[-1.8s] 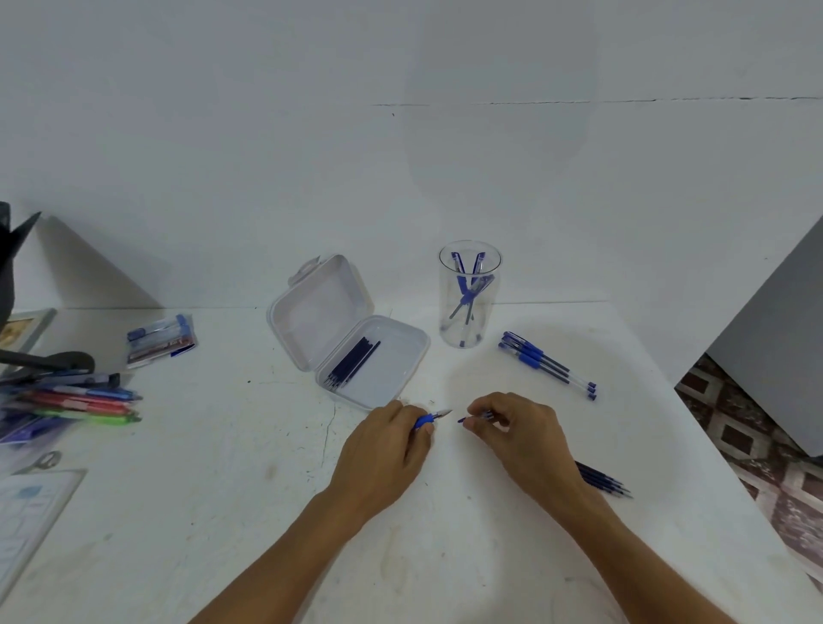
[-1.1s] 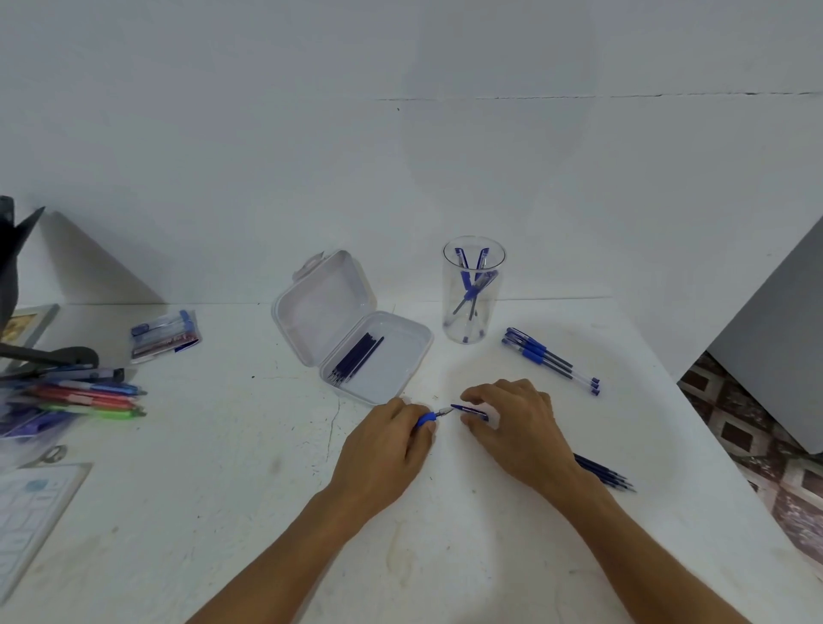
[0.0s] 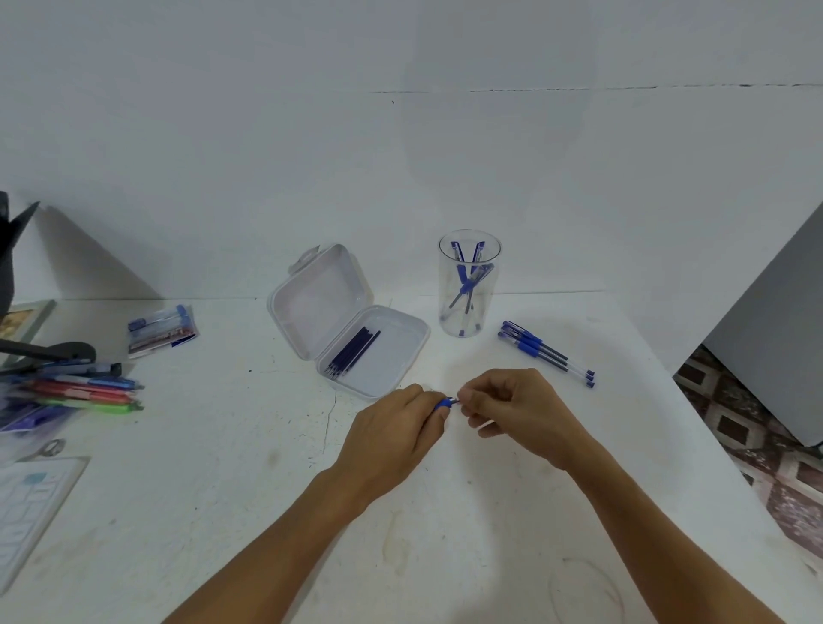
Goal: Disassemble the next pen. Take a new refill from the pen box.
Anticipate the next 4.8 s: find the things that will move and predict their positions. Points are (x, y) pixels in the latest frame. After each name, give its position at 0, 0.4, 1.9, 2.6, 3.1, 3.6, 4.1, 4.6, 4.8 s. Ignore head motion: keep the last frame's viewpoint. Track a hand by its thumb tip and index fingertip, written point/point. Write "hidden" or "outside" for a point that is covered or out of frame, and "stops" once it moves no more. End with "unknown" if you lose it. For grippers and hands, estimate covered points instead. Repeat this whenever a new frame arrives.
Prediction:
clear pen barrel with blue grip: (442, 404) (441, 405) (441, 410) (431, 404) (461, 403) (464, 407) stops
small metal pen tip cone: (458, 400) (456, 400) hidden (489, 396) stops
dark blue pen refill: hidden hidden hidden (486, 383) (548, 428) (560, 464) (554, 448) hidden hidden
left hand: (446, 403)/(445, 400) (444, 408)/(446, 401) (450, 412)/(449, 408) (436, 405)/(440, 405) (469, 404)/(472, 401) (472, 408)/(473, 405) (477, 410)/(480, 409) (478, 409)/(479, 404) (476, 406)/(476, 402)
right hand: (462, 394)/(456, 393) (456, 398)/(449, 387) (454, 408)/(449, 386) (516, 375)/(508, 374) (568, 426)/(574, 432) (579, 480)/(579, 472) (548, 444)/(545, 422) (552, 436)/(544, 421) (555, 423)/(542, 408)

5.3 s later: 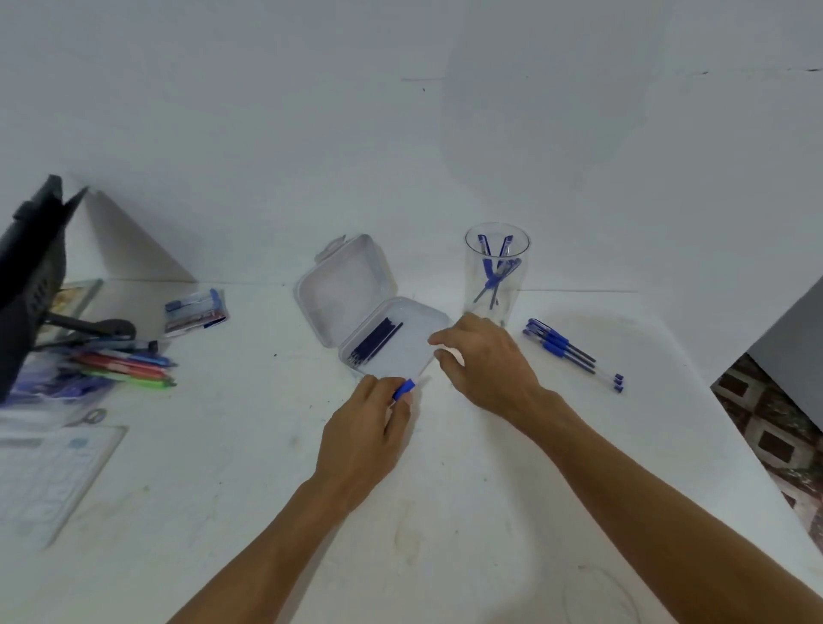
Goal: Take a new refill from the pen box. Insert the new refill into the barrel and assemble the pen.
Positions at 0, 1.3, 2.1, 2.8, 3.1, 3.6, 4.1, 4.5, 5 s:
clear pen barrel with blue grip: (403, 389) (374, 369) (449, 385) (465, 390) (467, 390) (464, 383) (469, 382) stops
small metal pen tip cone: (508, 392) (508, 392) (508, 392) (508, 392) (508, 392) (508, 392) (508, 392) (508, 392) (503, 373)
blue refill with clear end: hidden (388, 313) (519, 343) (536, 349) (537, 346) (506, 361) (490, 372) (489, 379) (490, 378)
left hand: (406, 393)/(404, 386) (379, 372)/(376, 361) (456, 387)/(455, 374) (475, 393)/(474, 379) (475, 393)/(474, 380) (471, 385)/(475, 373) (474, 384)/(478, 374) (473, 391)/(476, 380) (475, 392)/(477, 380)
right hand: (441, 352)/(433, 338) (402, 314)/(398, 309) (521, 339)/(507, 336) (539, 346)/(523, 339) (541, 344)/(526, 339) (499, 369)/(490, 364) (520, 375)/(502, 363) (515, 385)/(509, 368) (513, 365)/(505, 359)

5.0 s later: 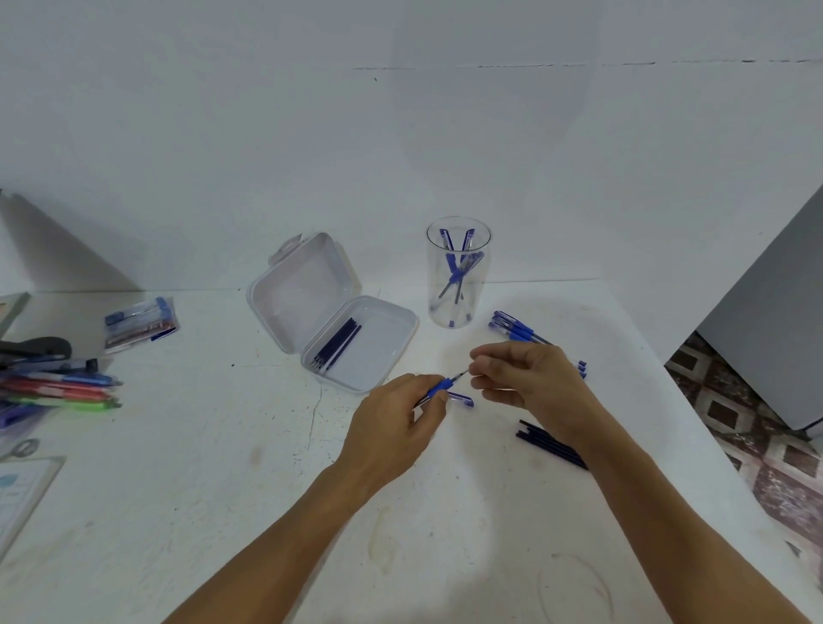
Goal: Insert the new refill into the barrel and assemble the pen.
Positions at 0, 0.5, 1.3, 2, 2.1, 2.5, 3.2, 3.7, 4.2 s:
clear pen cap with blue clip: (460, 399) (460, 399) (460, 399) (460, 399) (460, 399) (460, 399) (466, 358) (468, 365) (466, 376)
small metal pen tip cone: (472, 369) (461, 382) (459, 385) (458, 386) (457, 385) (453, 374) (447, 369) (454, 372) hidden
left hand: (445, 391)/(447, 378) (448, 393)/(452, 381) (448, 393)/(452, 381) (447, 392)/(450, 383) (447, 393)/(451, 387) (437, 387)/(438, 375) (431, 383)/(433, 371) (441, 386)/(439, 369) (447, 380)/(433, 398)
right hand: (482, 361)/(473, 355) (469, 381)/(461, 374) (458, 369)/(459, 375) (457, 381)/(453, 376) (459, 383)/(455, 383) (465, 360)/(456, 353) (468, 368)/(467, 357) (470, 373)/(461, 360) (466, 379)/(456, 373)

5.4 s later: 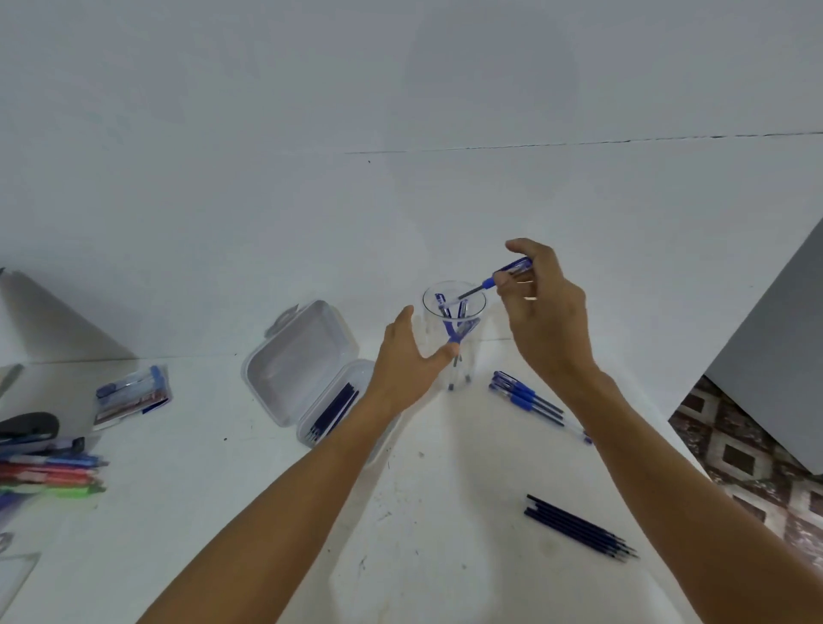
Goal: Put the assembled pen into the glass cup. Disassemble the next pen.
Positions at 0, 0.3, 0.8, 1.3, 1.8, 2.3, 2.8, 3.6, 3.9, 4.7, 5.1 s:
clear pen barrel with blue grip: (481, 287) (457, 312) hidden hidden hidden hidden hidden hidden hidden hidden hidden
clear pen cap with blue clip: (516, 268) (466, 287) hidden hidden hidden hidden hidden hidden hidden hidden hidden
clear pen barrel with blue grip: (538, 412) (538, 412) (538, 412) (523, 405) (525, 400) (438, 479) (435, 490) (436, 478) (435, 479) (430, 486) (442, 497)
clear pen cap with blue clip: (499, 391) (499, 391) (499, 391) (500, 394) (493, 376) (460, 446) (460, 460) (479, 452) (472, 456) (467, 468) (467, 468)
small metal pen tip cone: hidden hidden hidden hidden hidden hidden hidden (447, 458) (447, 460) (444, 463) (457, 473)
left hand: (457, 340)/(411, 305) (465, 337)/(432, 312) (453, 350)/(416, 321) (480, 412)/(474, 401) (478, 410)/(479, 406) (456, 447)/(455, 465) (467, 462)/(418, 493) (437, 467)/(421, 474) (437, 469)/(422, 474) (439, 471)/(427, 467) (449, 480)/(437, 473)
right hand: (506, 275)/(510, 247) (465, 295)/(463, 280) (506, 345)/(499, 340) (519, 400)/(517, 395) (510, 386)/(502, 379) (469, 429)/(462, 425) (475, 441)/(469, 441) (468, 445)/(477, 441) (470, 449)/(475, 442) (481, 431)/(475, 426) (457, 457)/(452, 465)

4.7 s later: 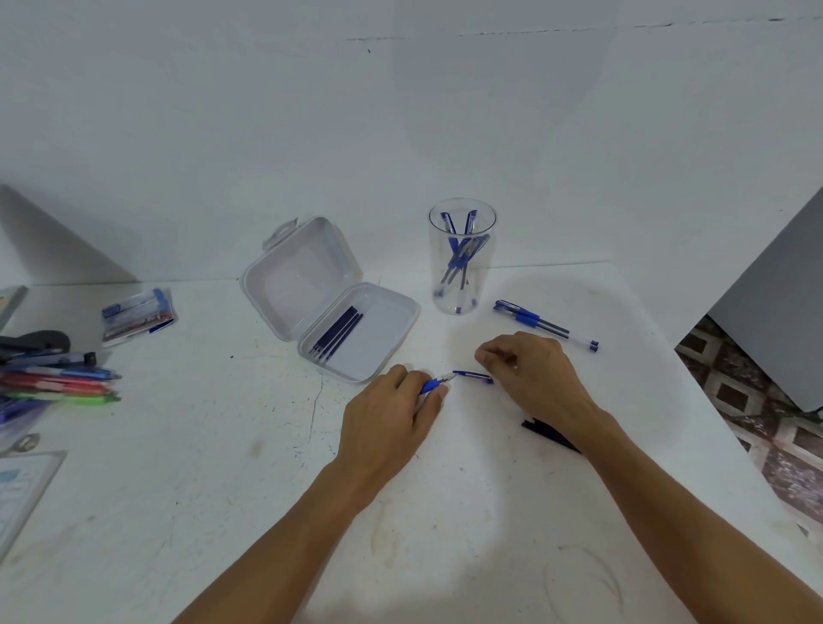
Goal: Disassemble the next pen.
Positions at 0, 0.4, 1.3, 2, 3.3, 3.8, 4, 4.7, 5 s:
clear pen barrel with blue grip: (430, 386) (443, 390) (441, 404) (445, 397) (439, 396) (426, 395) (425, 395) (437, 388) (431, 387)
small metal pen tip cone: (445, 378) (458, 387) (457, 401) (464, 394) (511, 394) (476, 392) stops
dark blue pen refill: hidden hidden hidden hidden (461, 388) (450, 386) (448, 386) (456, 379) (484, 365)
left hand: (440, 385)/(428, 383) (449, 392)/(438, 388) (448, 396)/(447, 423) (454, 396)/(444, 410) (450, 393)/(434, 414) (439, 391)/(426, 410) (439, 391)/(423, 412) (455, 383)/(452, 389) (445, 381)/(442, 388)
right hand: (483, 350)/(477, 346) (458, 372)/(453, 380) (464, 395)/(454, 399) (461, 392)/(454, 380) (514, 395)/(509, 390) (475, 388)/(472, 379) (471, 388)/(469, 378) (463, 373)/(456, 376) (515, 347)/(510, 349)

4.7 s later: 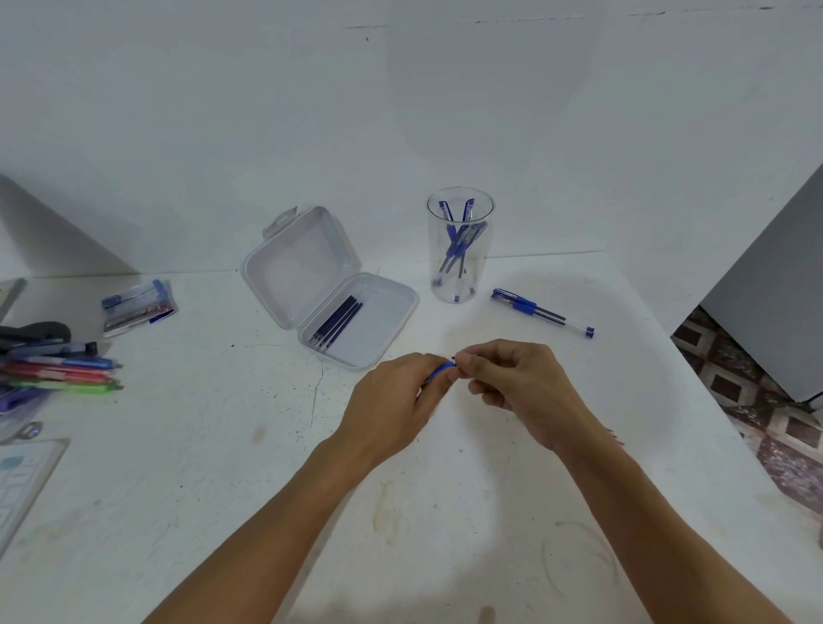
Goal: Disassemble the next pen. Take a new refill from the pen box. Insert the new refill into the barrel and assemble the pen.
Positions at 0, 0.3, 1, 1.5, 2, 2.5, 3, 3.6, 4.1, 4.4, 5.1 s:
bunch of dark blue refills: (557, 417) (557, 417) (557, 417) (557, 417) (570, 426) (564, 419) hidden hidden hidden (504, 407) (504, 407)
clear pen barrel with blue grip: (437, 371) (430, 370) (429, 329) (435, 378) (441, 389) (440, 388) (390, 368) (316, 347) (319, 345) (349, 343) (406, 344)
dark blue pen refill: (455, 363) (482, 348) (496, 366) (519, 415) (533, 424) (519, 415) hidden hidden hidden hidden hidden
blue refill with clear end: hidden hidden hidden hidden hidden hidden hidden (340, 327) (345, 326) (386, 276) (467, 294)
left hand: (455, 366)/(451, 373) (445, 365)/(442, 372) (436, 325)/(445, 334) (444, 376)/(444, 367) (450, 390)/(448, 379) (447, 387)/(445, 377) (395, 369)/(396, 358) (322, 346)/(323, 340) (326, 343)/(328, 339) (355, 341)/(358, 334) (415, 340)/(423, 336)
right hand: (462, 356)/(455, 359) (513, 330)/(508, 332) (515, 376)/(520, 366) (537, 422)/(530, 421) (530, 423)/(542, 384) (533, 412)/(538, 386) (464, 358)/(459, 343) (357, 316)/(340, 310) (370, 318)/(365, 313) (393, 282)/(384, 273) (469, 293)/(455, 289)

